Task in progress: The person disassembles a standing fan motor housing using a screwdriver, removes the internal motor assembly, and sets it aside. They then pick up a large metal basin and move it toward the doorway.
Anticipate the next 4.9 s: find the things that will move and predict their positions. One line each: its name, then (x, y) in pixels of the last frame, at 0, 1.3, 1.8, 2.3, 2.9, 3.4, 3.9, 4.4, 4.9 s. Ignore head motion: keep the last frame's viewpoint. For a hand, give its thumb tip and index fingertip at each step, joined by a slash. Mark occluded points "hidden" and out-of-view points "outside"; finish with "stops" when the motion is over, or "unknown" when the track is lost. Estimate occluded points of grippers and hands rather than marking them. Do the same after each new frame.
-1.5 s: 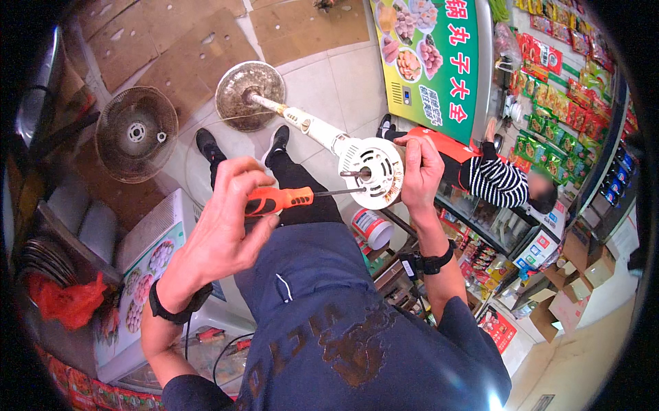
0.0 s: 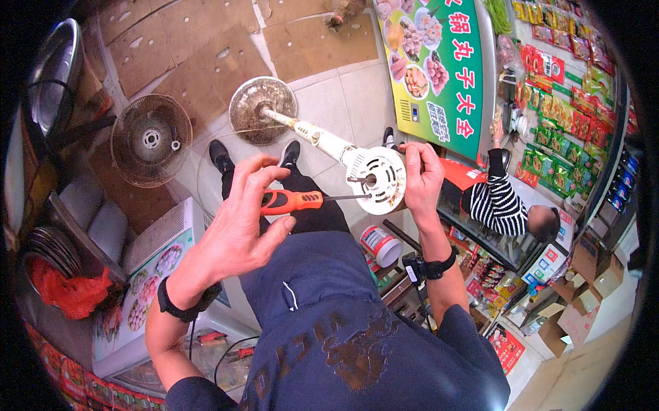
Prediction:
orange-handled screwdriver: (307, 200) (308, 197) (310, 194) (311, 195) (311, 192) (313, 201) (314, 208) (316, 211) (307, 211)
left hand: (284, 210)/(282, 171) (292, 208)/(284, 177) (286, 201)/(284, 170) (291, 204)/(286, 173) (297, 200)/(288, 170) (289, 216)/(298, 189) (289, 221)/(287, 201) (297, 227)/(290, 204) (286, 223)/(279, 206)
right hand: (409, 146)/(403, 146) (409, 146)/(403, 148) (407, 147)/(403, 147) (406, 146)/(403, 147) (407, 146)/(403, 145) (356, 231)/(350, 229) (362, 198)/(346, 184) (365, 197)/(350, 194) (355, 208)/(351, 185)

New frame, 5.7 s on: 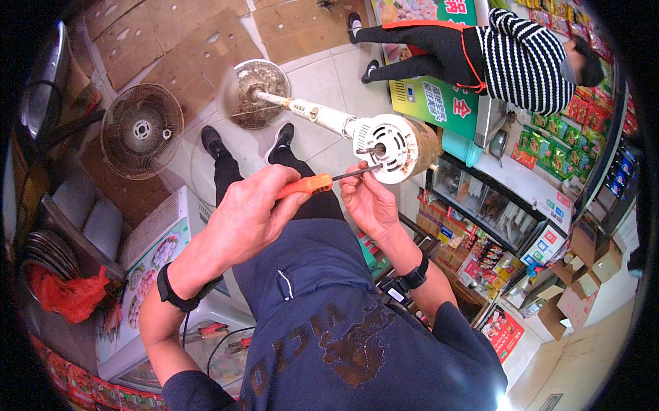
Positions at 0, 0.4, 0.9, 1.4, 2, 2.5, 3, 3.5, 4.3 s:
orange-handled screwdriver: (320, 182) (325, 184) (326, 183) (316, 183) (290, 211) (287, 273) (279, 352) (289, 355) (279, 339)
small metal screw: (380, 166) (380, 166) (380, 166) (380, 165) (350, 166) (301, 193) (221, 316) (197, 323) hidden
left hand: (303, 198)/(294, 177) (300, 212)/(308, 182) (306, 208)/(302, 181) (291, 205)/(286, 179) (263, 238)/(254, 217) (278, 304)/(270, 297) (291, 365)/(285, 361) (303, 361)/(297, 358) (303, 335)/(284, 334)
right hand: (368, 173)/(362, 163) (370, 171)/(363, 164) (373, 170)/(364, 166) (371, 175)/(361, 159) (357, 163)/(347, 159) (305, 191)/(295, 193) (228, 316)/(222, 320) (208, 323)/(201, 319) (283, 258)/(266, 243)

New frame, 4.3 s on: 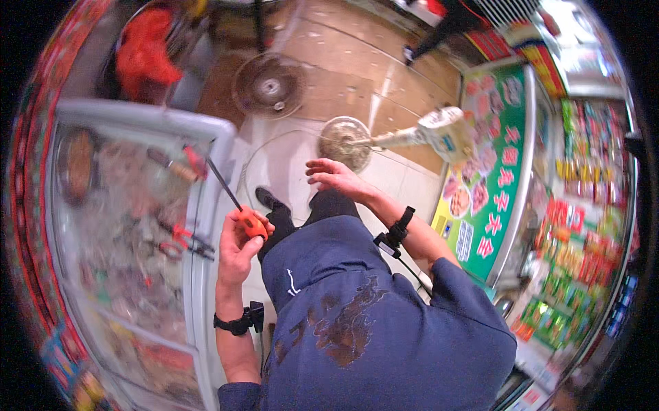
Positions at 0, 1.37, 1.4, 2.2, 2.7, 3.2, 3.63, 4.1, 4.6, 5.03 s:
orange-handled screwdriver: (241, 210) (434, 115) (434, 115) (416, 94) (433, 115) (407, 90) (416, 124) (414, 122) stops
white standing fan with motor: (403, 137) (516, 138) (518, 138) (490, 98) (497, 84) (496, 85) (449, 85) (418, 97) (421, 97) (438, 88)
left hand: (263, 238)/(253, 211) (430, 124)/(429, 114) (430, 124)/(429, 114) (423, 104)/(416, 104) (434, 127)/(422, 126) (412, 105)/(409, 94) (436, 150)/(409, 118) (436, 145)/(408, 119) (440, 142)/(408, 119) (432, 136)/(401, 120)
right hand: (314, 176)/(307, 166) (427, 159)/(456, 137) (428, 159)/(456, 137) (424, 173)/(450, 143) (424, 170)/(451, 142) (426, 170)/(452, 147) (427, 175)/(457, 150) (434, 179)/(461, 149) (431, 180)/(461, 149) (432, 173)/(460, 146)

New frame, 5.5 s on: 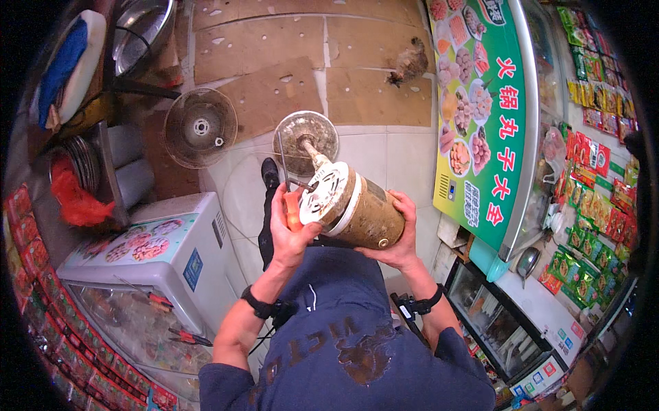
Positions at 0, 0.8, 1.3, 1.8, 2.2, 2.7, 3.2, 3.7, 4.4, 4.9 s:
orange-handled screwdriver: (291, 200) (283, 186) (250, 278) (212, 324) (168, 323) (225, 242) (229, 242) (255, 253) (295, 234) (305, 223)
white standing fan with motor: (321, 164) (317, 169) (317, 186) (321, 182) (323, 180) (317, 183) (315, 183) (318, 185) stops
round white vented motor cover: (324, 195) (300, 160) (243, 187) (189, 278) (151, 289) (233, 175) (203, 139) (220, 127) stops
dirty cylindrical motor housing shell: (372, 217) (362, 194) (369, 171) (384, 140) (393, 139) (387, 158) (386, 163) (387, 155) (374, 169) (361, 194)
left hand: (322, 222)/(288, 184) (307, 209)/(276, 168) (211, 280)/(235, 223) (189, 332)/(190, 316) (146, 323)/(152, 318) (208, 226)/(210, 220) (236, 237)/(236, 237) (261, 263)/(259, 248) (314, 236)/(309, 230) (330, 235)/(314, 219)
right hand: (357, 247)/(394, 202) (361, 239)/(389, 192) (365, 225)/(391, 176) (379, 201)/(401, 153) (382, 200)/(410, 153) (373, 217)/(409, 171) (369, 221)/(407, 172) (373, 221)/(407, 167) (368, 229)/(401, 178) (359, 249)/(397, 203)

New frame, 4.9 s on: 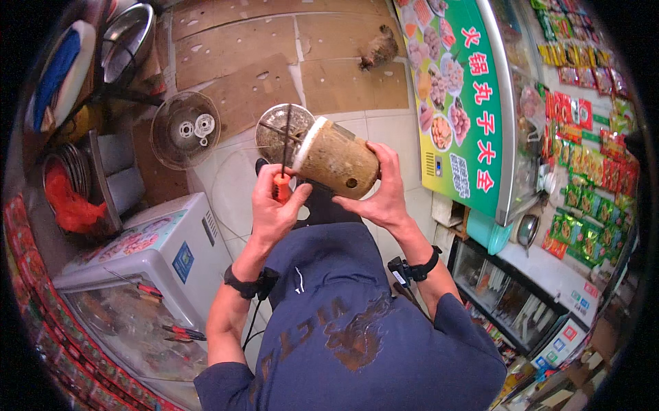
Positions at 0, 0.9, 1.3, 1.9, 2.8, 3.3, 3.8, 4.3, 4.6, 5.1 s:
orange-handled screwdriver: (282, 179) (327, 214) (289, 213) (286, 284) (194, 185) (188, 197) (224, 228) (242, 208) (240, 227) (200, 188)
white standing fan with motor: (295, 142) (288, 133) (288, 133) (288, 133) (288, 133) (288, 133) (316, 148) (321, 150) (314, 146) (291, 115)
dirty cylindrical motor housing shell: (340, 160) (395, 182) (407, 180) (337, 185) (215, 171) (195, 150) stops
left hand: (308, 188)/(291, 174) (349, 227)/(342, 208) (321, 219)/(307, 203) (348, 306)/(295, 242) (200, 175)/(194, 178) (191, 186)/(188, 187) (228, 219)/(226, 219) (255, 198)/(250, 190) (254, 218)/(248, 212) (215, 184)/(211, 179)
right hand: (339, 199)/(369, 142) (424, 225)/(440, 159) (462, 177)/(420, 154) (428, 184)/(369, 152) (329, 209)/(333, 187) (333, 193)/(337, 181) (334, 170)/(335, 143) (306, 165)/(308, 129) (294, 157)/(286, 130) (311, 150)/(305, 132)

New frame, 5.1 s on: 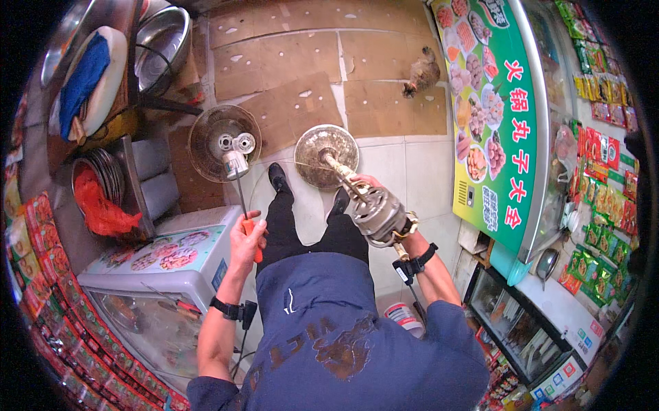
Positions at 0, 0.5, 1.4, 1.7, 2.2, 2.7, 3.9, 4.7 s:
orange-handled screwdriver: (248, 222) (271, 213) (288, 214) (293, 216) (330, 218) (386, 203) (404, 207) (394, 205)
white standing fan with motor: (355, 189) (377, 170) (345, 155) (347, 147) (348, 144) (366, 139) (382, 145) (367, 137)
left hand: (263, 220)/(259, 212) (288, 213)/(285, 205) (305, 220)/(303, 206) (309, 223)/(308, 208) (338, 231)/(338, 208) (386, 216)/(387, 197) (399, 218)/(397, 205) (401, 215)/(404, 203)
right hand: (359, 197)/(354, 177) (397, 175)/(420, 166) (384, 168)/(412, 152) (391, 159)/(405, 153) (408, 164)/(422, 159) (424, 159)/(439, 155) (441, 163)/(453, 159) (410, 198)/(432, 187)

